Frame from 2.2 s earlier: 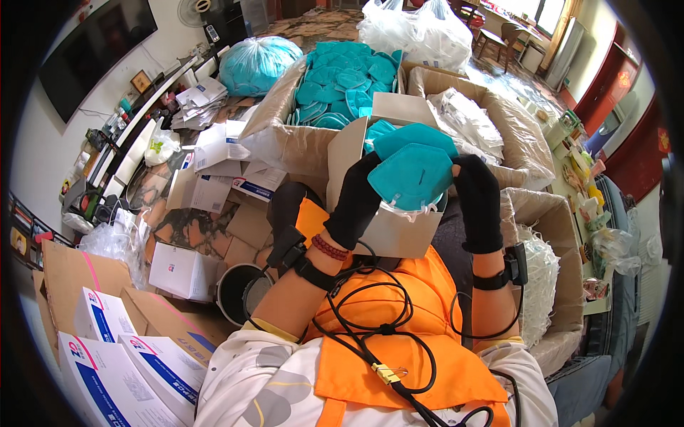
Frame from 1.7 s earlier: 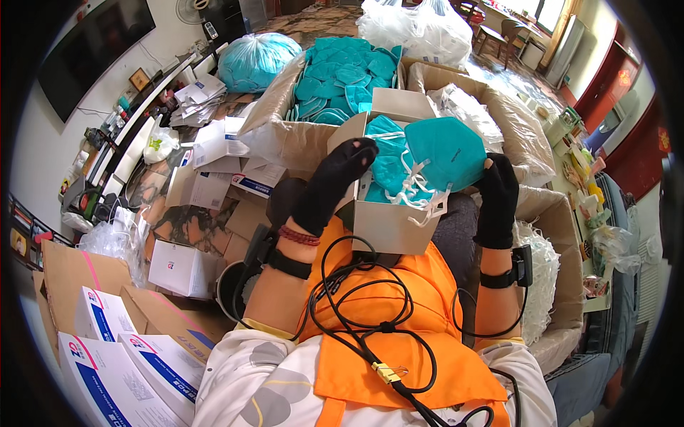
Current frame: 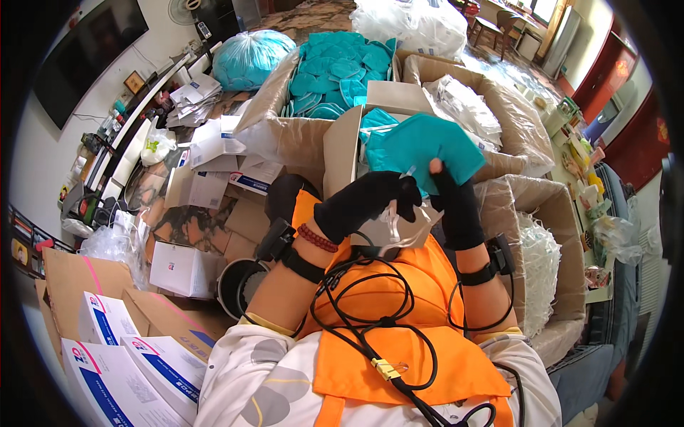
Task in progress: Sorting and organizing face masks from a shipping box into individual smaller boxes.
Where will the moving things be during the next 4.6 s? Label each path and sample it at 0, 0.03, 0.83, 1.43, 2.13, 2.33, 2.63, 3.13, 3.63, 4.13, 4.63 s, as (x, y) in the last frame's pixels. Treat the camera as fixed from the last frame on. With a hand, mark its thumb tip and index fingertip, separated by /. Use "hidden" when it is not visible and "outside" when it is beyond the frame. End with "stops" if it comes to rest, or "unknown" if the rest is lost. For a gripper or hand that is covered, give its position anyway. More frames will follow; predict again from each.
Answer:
stack of teal face masks: (432, 149) (430, 151) (435, 184) (419, 159) (445, 161) (442, 162) (435, 167) (408, 252) (456, 157) (446, 177) (426, 164)
bunch of white mask straps: hidden hidden (317, 186) (362, 231) (400, 218) (403, 220) (388, 241) (332, 189) (394, 223) (409, 228) (305, 175)
left hand: (402, 181)/(417, 188) (401, 182)/(415, 188) (298, 139)/(304, 141) (383, 167)/(383, 165) (414, 206)/(404, 192) (415, 210)/(413, 207) (404, 215)/(407, 214) (305, 135)/(309, 147) (403, 215)/(415, 188) (397, 233)/(402, 209) (280, 136)/(283, 147)
right hand: (434, 163)/(432, 163) (427, 166)/(428, 163) (410, 213)/(410, 214) (443, 193)/(436, 175) (434, 171)/(433, 164) (432, 173)/(431, 166) (417, 182)/(420, 172) (398, 254)/(397, 245) (439, 173)/(438, 180) (422, 191)/(425, 184) (400, 184)/(400, 179)

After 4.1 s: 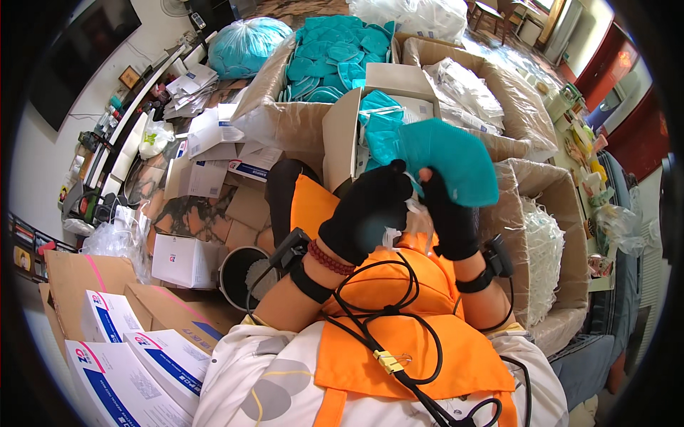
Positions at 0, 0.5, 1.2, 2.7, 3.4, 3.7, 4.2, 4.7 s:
stack of teal face masks: (449, 159) (428, 146) hidden hidden hidden hidden hidden hidden
bunch of white mask straps: (411, 211) (303, 159) (368, 148) (454, 189) (460, 190) (448, 192) (476, 188) (443, 208)
left hand: (399, 217)/(404, 192) (277, 120)/(280, 131) (376, 161)/(383, 156) (424, 217)/(425, 222) (424, 212)/(423, 215) (423, 208)/(433, 196) (427, 222)/(429, 220) (424, 221)/(426, 217)
right hand: (425, 173)/(427, 166) (402, 166)/(402, 161) (365, 178)/(354, 152) (470, 155)/(451, 172) (475, 157)/(460, 165) (467, 157)/(449, 172) (491, 154)/(475, 161) (425, 213)/(428, 221)

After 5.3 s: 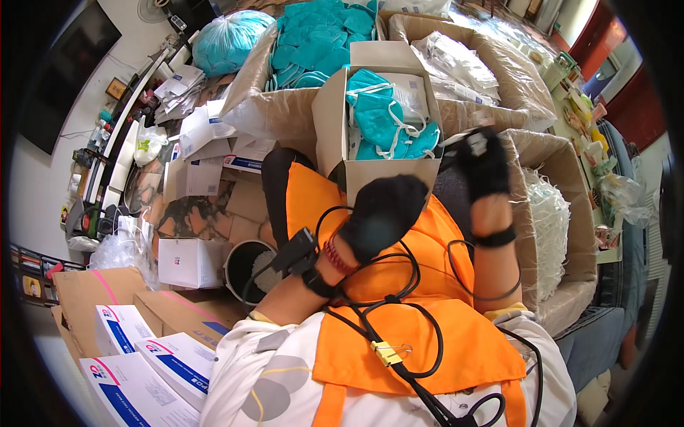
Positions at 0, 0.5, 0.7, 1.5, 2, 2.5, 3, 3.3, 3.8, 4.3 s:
bunch of white mask straps: (476, 142) (449, 141) (450, 149) (452, 158) (455, 170) (454, 235) (564, 228) (583, 179) hidden hidden
left hand: (411, 201)/(416, 188) (415, 165)/(428, 192) (431, 184)/(437, 198) (431, 189)/(438, 202) (432, 208)/(432, 204) (423, 256)/(416, 247) (296, 173)/(297, 179) (248, 251)/(244, 250) (257, 193)/(256, 191) (372, 115)/(358, 95)
right hand: (475, 138)/(473, 139) (444, 147)/(434, 147) (443, 152)/(431, 145) (443, 164)/(437, 164) (437, 185)/(435, 180) (430, 261)/(438, 269) (538, 238)/(540, 230) (572, 188)/(575, 181) (571, 181)/(576, 171) (432, 129)/(429, 118)

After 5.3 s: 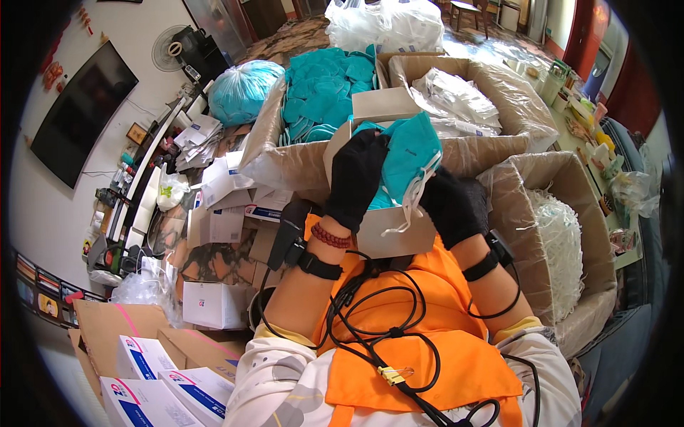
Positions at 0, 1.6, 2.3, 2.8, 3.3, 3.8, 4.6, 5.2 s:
stack of teal face masks: (409, 157) (448, 148) (423, 185) (439, 184) (377, 159) (433, 163) (435, 167) (428, 219)
bunch of white mask straps: hidden hidden hidden (308, 222) (355, 237) (390, 230) (397, 215) (391, 250)
left hand: (387, 148)/(387, 138) (407, 216)/(420, 222) (360, 182)/(358, 197) (286, 163)/(292, 170) (358, 175)/(358, 184) (394, 201)/(404, 203) (412, 221)/(417, 214) (383, 206)/(390, 212)
right hand: (430, 177)/(423, 170) (450, 162)/(445, 171) (399, 212)/(404, 210) (419, 210)/(418, 212) (437, 193)/(441, 171) (438, 169)/(437, 181) (425, 183)/(425, 179) (408, 242)/(406, 233)

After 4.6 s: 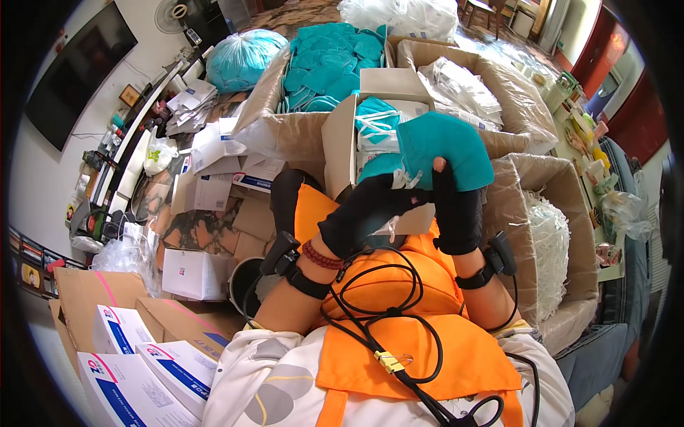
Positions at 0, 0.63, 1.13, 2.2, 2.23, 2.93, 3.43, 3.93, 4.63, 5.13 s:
stack of teal face masks: (445, 148) (430, 200) (432, 229) (438, 187) (438, 194) (466, 183) (464, 176) (460, 176) (446, 235) (456, 167)
bunch of white mask straps: (400, 192) (391, 227) (383, 214) (397, 235) (395, 235) (372, 221) (411, 186) (414, 192) (296, 172) (418, 240)
left hand: (414, 199)/(419, 193) (388, 180)/(394, 187) (364, 170)/(365, 186) (405, 215)/(400, 216) (399, 210)/(396, 213) (371, 181)/(380, 173) (429, 209)/(424, 194) (426, 211)/(422, 216) (284, 130)/(291, 135) (420, 207)/(432, 208)
right hand: (433, 163)/(431, 159) (408, 220)/(407, 211) (416, 240)/(412, 235) (421, 207)/(420, 198) (418, 214)/(416, 203) (455, 203)/(449, 215) (452, 194)/(458, 193) (444, 190)/(445, 195) (424, 245)/(421, 245) (448, 182)/(442, 201)

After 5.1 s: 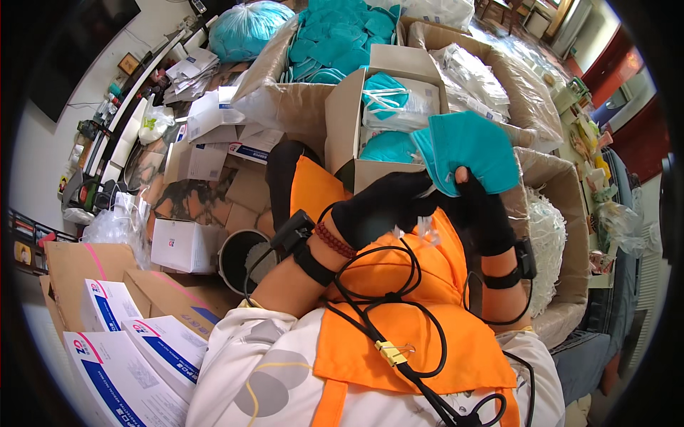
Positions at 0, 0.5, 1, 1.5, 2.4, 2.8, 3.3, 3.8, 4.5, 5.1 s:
stack of teal face masks: (467, 152) (430, 190) hidden hidden hidden hidden hidden hidden hidden hidden
bunch of white mask straps: (422, 222) (309, 139) (349, 159) (405, 144) (452, 153) (448, 156) (454, 162) (470, 151) (483, 206) (496, 243)
left hand: (427, 189)/(438, 191) (278, 106)/(290, 105) (355, 158)/(364, 151) (404, 178)/(409, 169) (427, 194)/(431, 175) (433, 198)/(440, 205) (429, 220)/(436, 204) (430, 204)/(435, 211) (448, 215)/(457, 218) (458, 255)/(458, 256)
right hand: (458, 166)/(449, 185) (412, 218)/(410, 202) (375, 30)/(366, 47) (379, 203)/(378, 173) (445, 166)/(443, 163) (444, 167)/(441, 167) (455, 166)/(440, 170) (467, 158)/(458, 156) (479, 216)/(457, 219) (487, 252)/(476, 246)

